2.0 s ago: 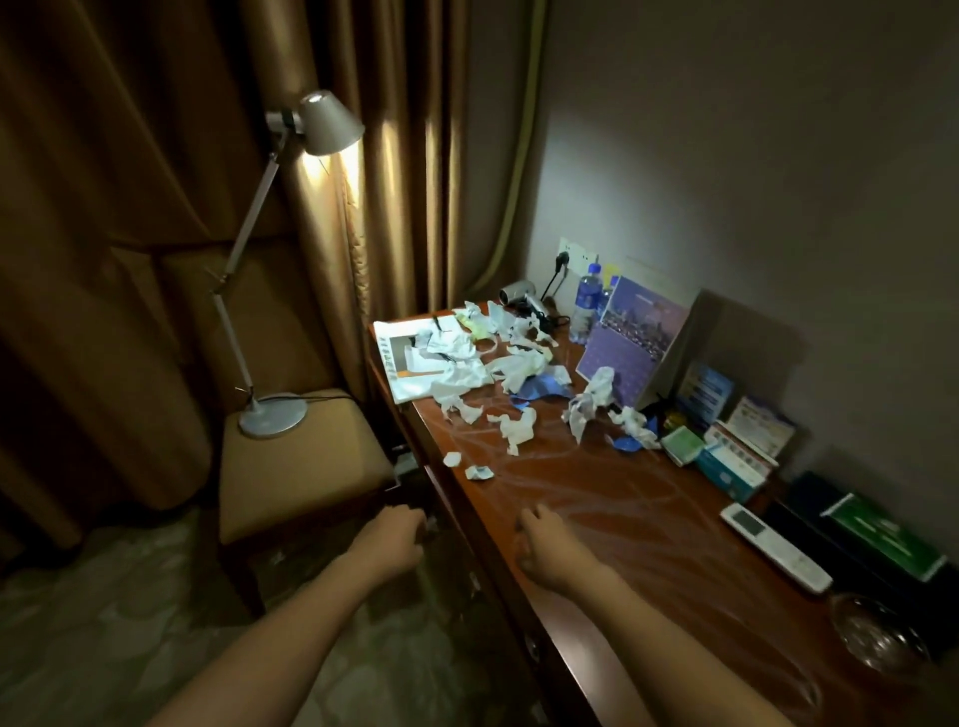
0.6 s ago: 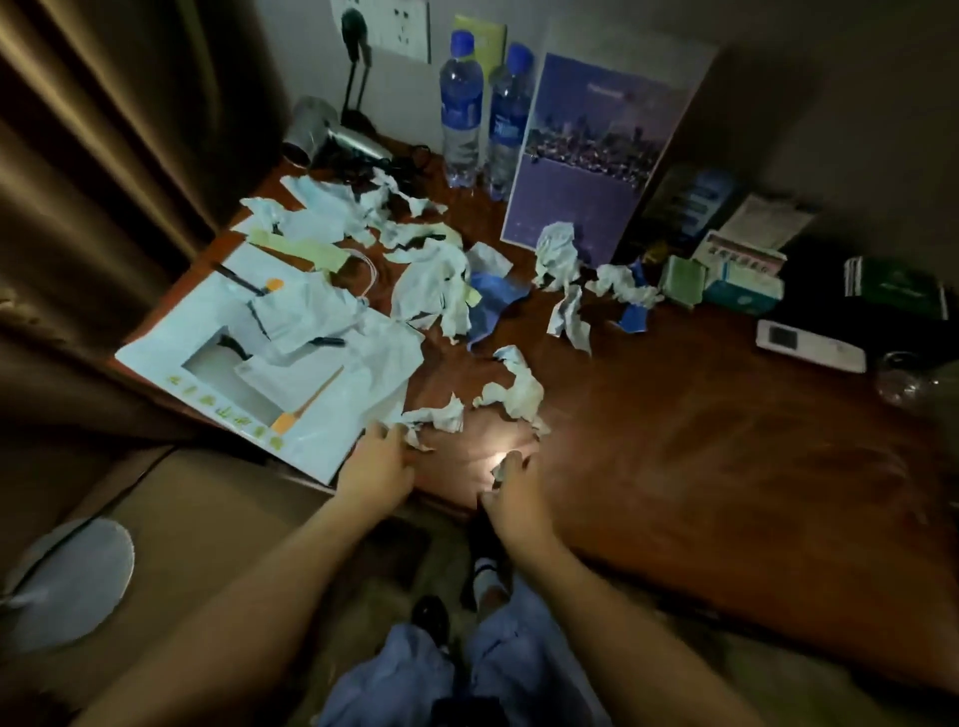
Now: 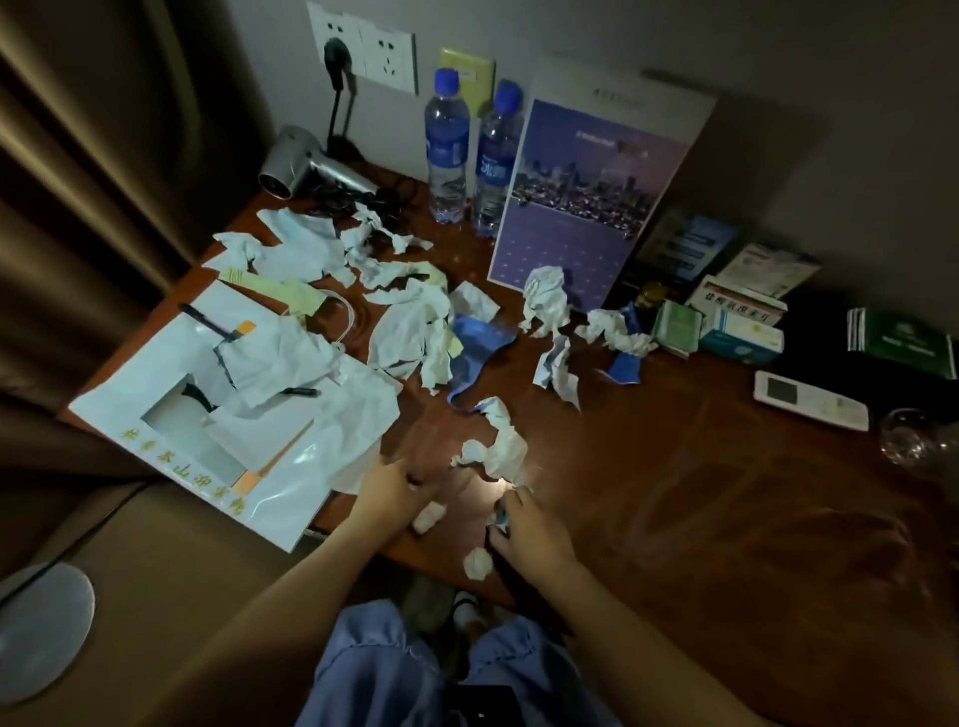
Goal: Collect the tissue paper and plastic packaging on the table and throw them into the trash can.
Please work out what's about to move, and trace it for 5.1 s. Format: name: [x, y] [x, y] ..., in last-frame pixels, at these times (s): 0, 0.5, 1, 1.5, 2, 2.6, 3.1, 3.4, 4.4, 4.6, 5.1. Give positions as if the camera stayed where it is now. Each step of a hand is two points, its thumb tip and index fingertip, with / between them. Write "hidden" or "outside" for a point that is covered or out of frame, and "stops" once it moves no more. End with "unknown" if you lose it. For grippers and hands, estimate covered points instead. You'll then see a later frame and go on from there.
small white and blue crumpled wrapper: [501, 514] [520, 500] [533, 535] [548, 573] hidden hidden hidden hidden hidden hidden hidden
small twisted white tissue: [429, 516] [416, 513] [409, 534] [424, 512] [479, 510] hidden hidden hidden hidden hidden hidden
crumpled white tissue: [499, 445] [499, 445] [499, 445] [499, 445] [504, 441] [490, 415] [492, 412] [501, 421] [478, 399] [477, 392] [486, 426]
crumpled white paper piece: [557, 369] [557, 369] [557, 369] [557, 369] [557, 369] [557, 369] [557, 369] [557, 373] [538, 372] [544, 378] [585, 415]
left hand: [440, 475]/[422, 462] [412, 457]/[417, 454] [408, 463]/[408, 472] [427, 444]/[420, 442] [515, 471]/[502, 437] [477, 427]/[474, 433] [505, 413]/[475, 381] [506, 410]/[489, 408] [486, 394]/[487, 388] [493, 383]/[485, 360] [494, 423]/[501, 388]
right hand: [492, 514]/[500, 490] [517, 494]/[519, 490] [489, 563]/[476, 549] [537, 502]/[534, 494] [539, 558]/[544, 527] [550, 500]/[556, 491] [535, 484]/[528, 470] [564, 392]/[570, 383] [539, 381]/[543, 375] [541, 384]/[549, 388] [585, 435]/[586, 421]

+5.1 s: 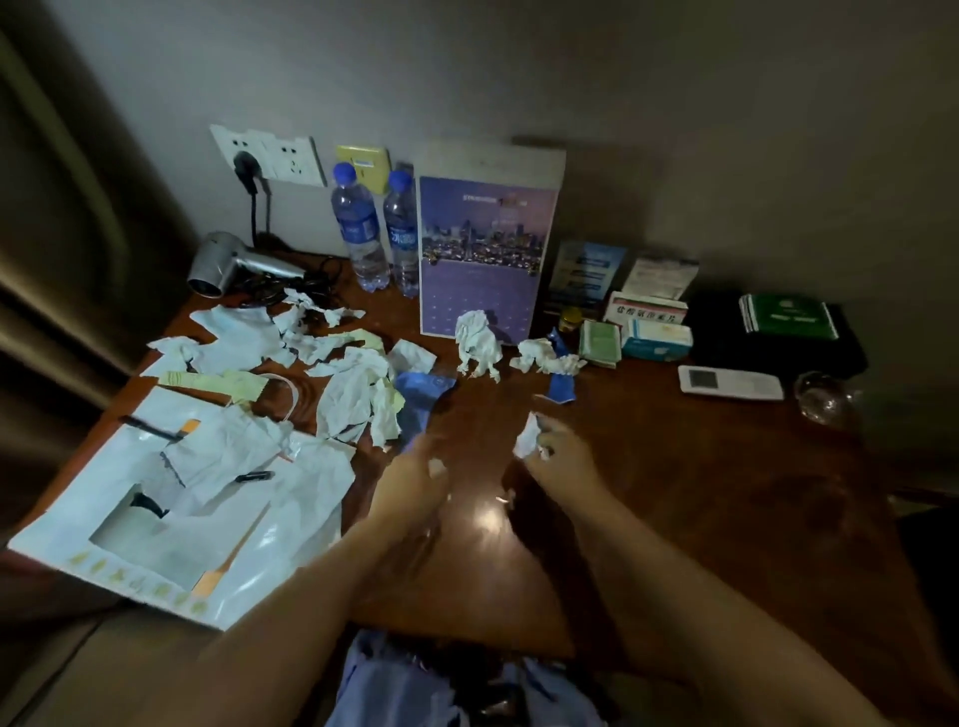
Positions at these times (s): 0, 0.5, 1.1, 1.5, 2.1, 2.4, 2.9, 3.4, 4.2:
crumpled white tissue: [436, 468] [478, 599] outside outside outside outside outside outside hidden
crumpled white paper piece: [529, 438] [620, 610] outside outside outside outside outside outside hidden
left hand: [440, 463]/[442, 429] [485, 605]/[499, 565] outside outside outside outside outside outside outside
right hand: [528, 456]/[528, 443] [594, 596]/[614, 603] outside outside outside outside outside outside outside

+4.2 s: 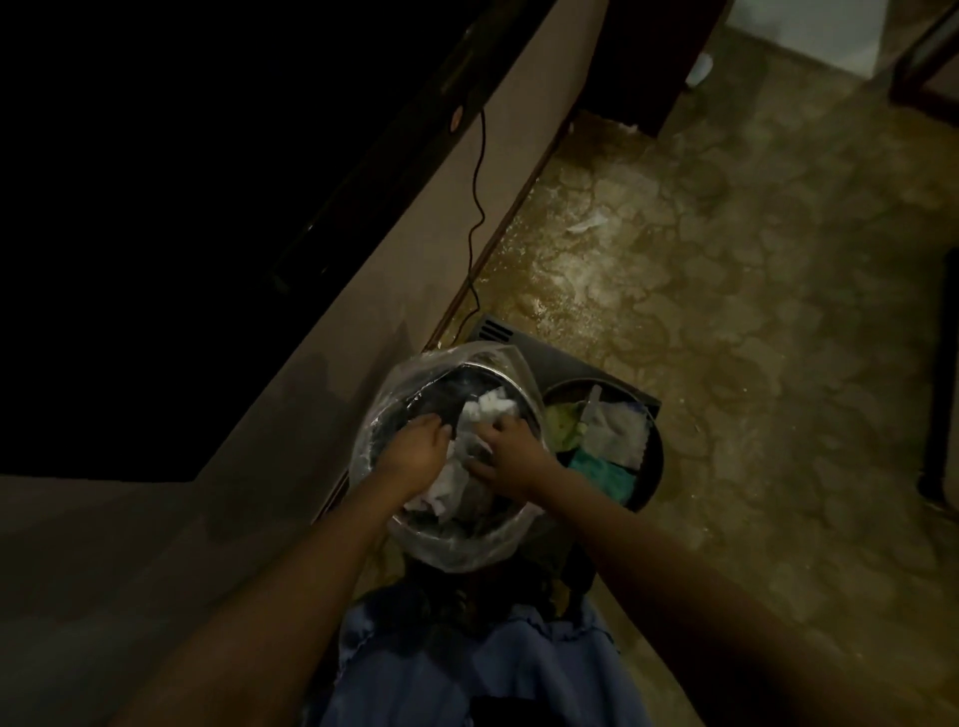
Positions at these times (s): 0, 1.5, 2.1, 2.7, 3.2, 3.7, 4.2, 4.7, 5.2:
left hand: [443, 422]/[441, 429] outside unknown
right hand: [463, 456]/[468, 413] outside outside unknown

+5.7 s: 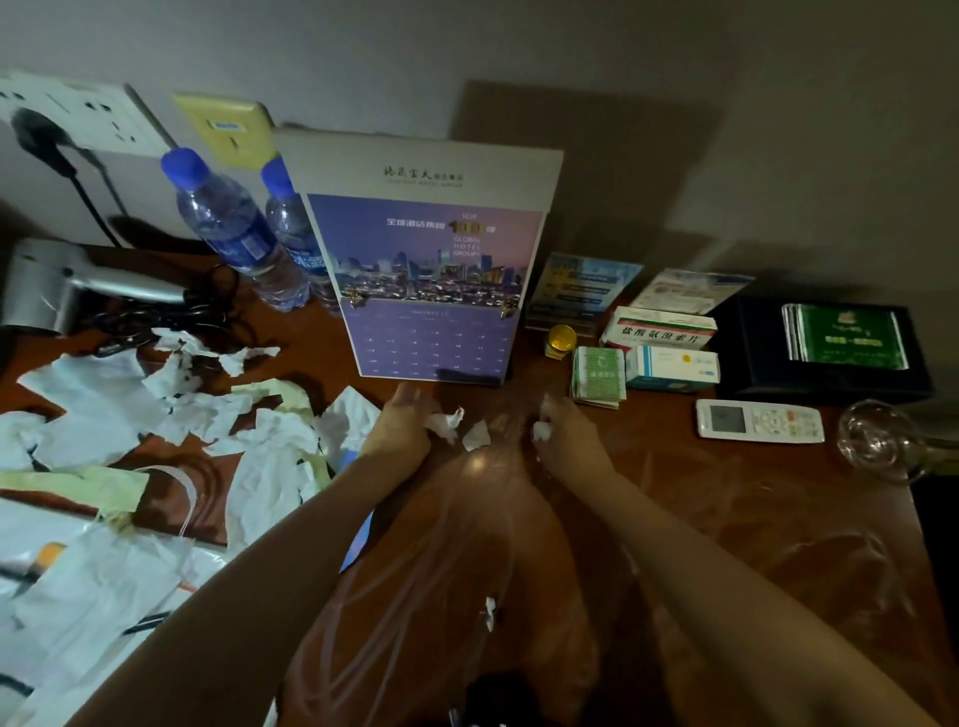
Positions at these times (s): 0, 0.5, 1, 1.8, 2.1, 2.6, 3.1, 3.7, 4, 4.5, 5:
crumpled white tissue wad: [444, 424] [388, 416] [389, 414] hidden hidden hidden outside outside outside outside hidden
twisted white tissue: [541, 430] [473, 437] [505, 448] outside outside outside outside outside outside outside hidden
left hand: [419, 423]/[439, 400] [373, 417]/[375, 399] [379, 417]/[383, 413] [751, 684]/[744, 650] outside outside outside outside outside outside outside
right hand: [537, 428]/[531, 428] [459, 445]/[464, 420] [497, 446]/[489, 426] outside outside outside outside outside outside outside outside

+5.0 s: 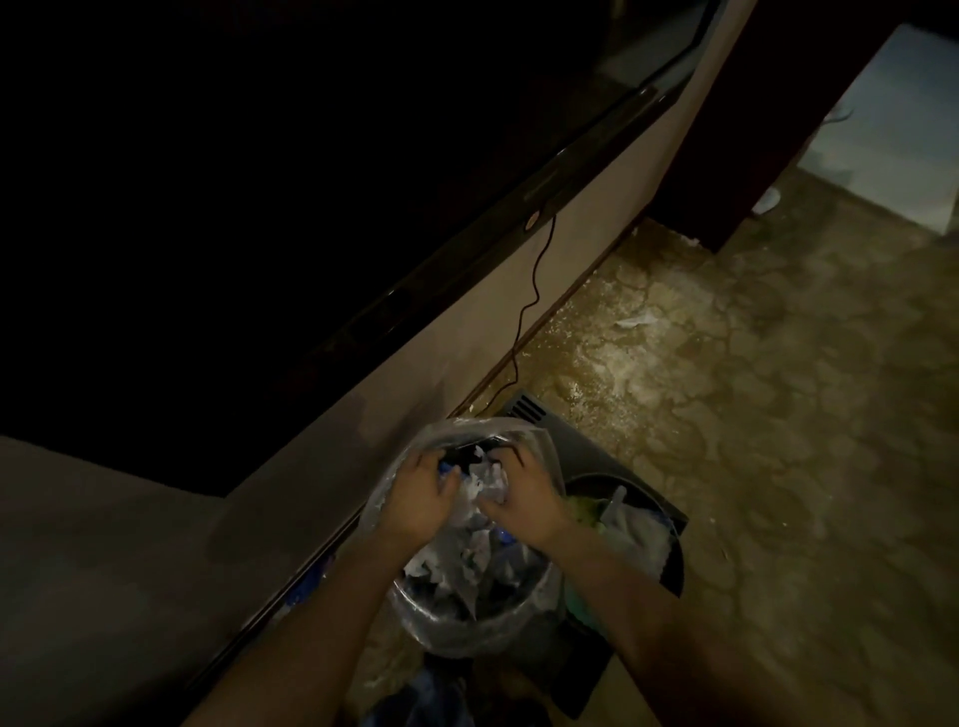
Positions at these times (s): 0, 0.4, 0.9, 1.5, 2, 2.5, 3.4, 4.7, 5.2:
left hand: [454, 464]/[447, 450] [468, 496]/[459, 472] outside unknown
right hand: [468, 493]/[485, 451] [525, 500]/[529, 458] outside unknown

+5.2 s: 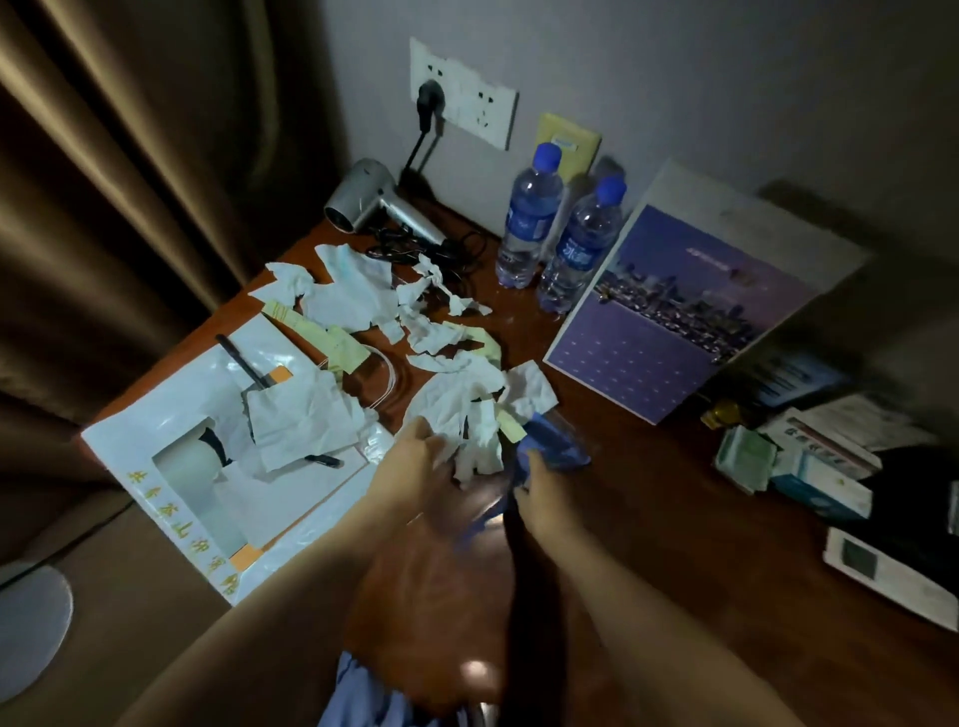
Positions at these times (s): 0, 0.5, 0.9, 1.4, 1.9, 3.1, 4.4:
long blue plastic wrapper: [542, 450] [529, 464] [533, 460] [555, 455] [531, 389] [514, 418] [717, 441]
long crumpled white tissue: [479, 439] [493, 448] [490, 438] [468, 501] [461, 467] [452, 463] hidden
pale yellow wrapper strip: [482, 343] [482, 343] [482, 343] [482, 343] [482, 343] [482, 343] [655, 534]
large white tissue: [447, 394] [447, 394] [447, 394] [447, 394] [442, 385] [452, 384] [478, 436]
left hand: [448, 459]/[435, 463] [492, 421]/[518, 399] [515, 440]/[500, 419] [493, 448]/[494, 434] [483, 408]/[469, 378] [491, 409]/[458, 385] [563, 424]/[538, 411]
right hand: [507, 477]/[518, 455] [556, 473]/[555, 445] [593, 426]/[575, 415] [559, 457]/[560, 463] [529, 394]/[541, 360] [505, 426]/[508, 413] [688, 412]/[678, 433]

